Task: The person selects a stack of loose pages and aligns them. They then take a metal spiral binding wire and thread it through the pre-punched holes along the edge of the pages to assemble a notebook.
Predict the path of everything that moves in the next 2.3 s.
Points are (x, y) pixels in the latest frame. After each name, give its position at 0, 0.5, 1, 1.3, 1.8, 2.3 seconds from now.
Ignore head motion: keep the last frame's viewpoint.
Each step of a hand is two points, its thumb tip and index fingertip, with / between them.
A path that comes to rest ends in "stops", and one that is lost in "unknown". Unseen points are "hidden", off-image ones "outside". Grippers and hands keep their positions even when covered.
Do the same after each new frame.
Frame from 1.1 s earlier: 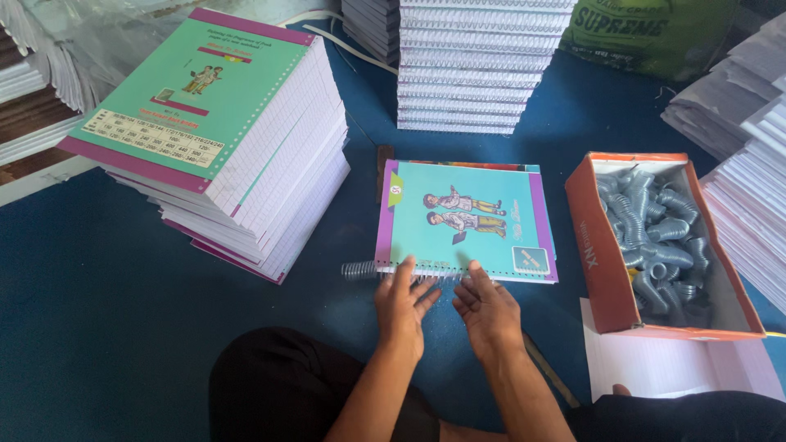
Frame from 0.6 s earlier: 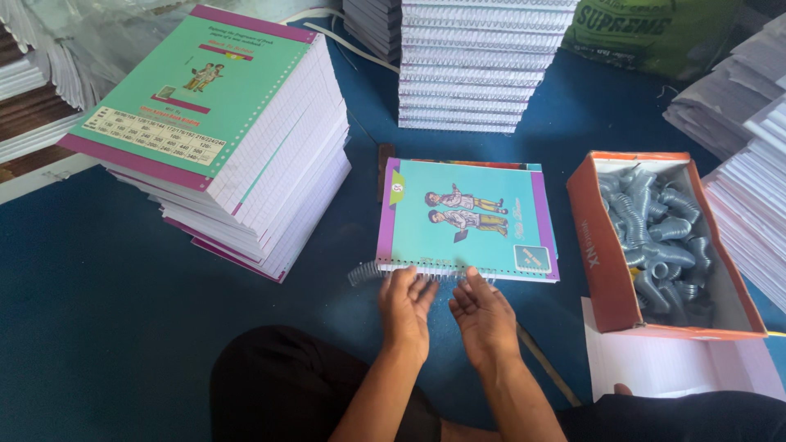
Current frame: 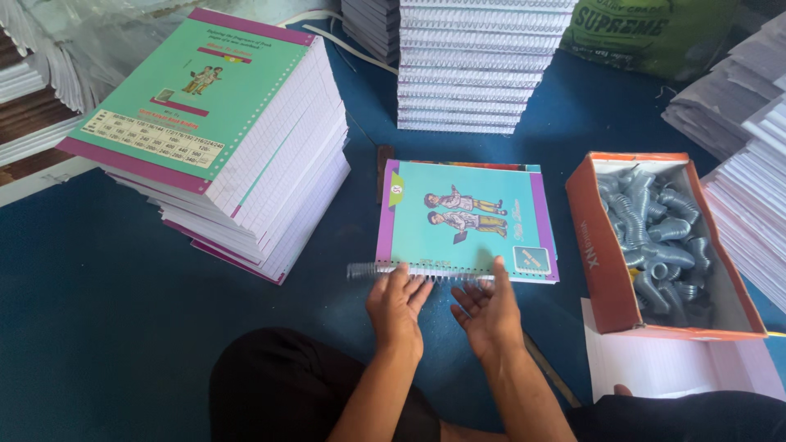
right hand: (501, 262)/(475, 278) (486, 268)/(475, 275) (496, 266)/(474, 270) (477, 272)/(474, 258) (471, 277)/(470, 260) (491, 265)/(474, 264)

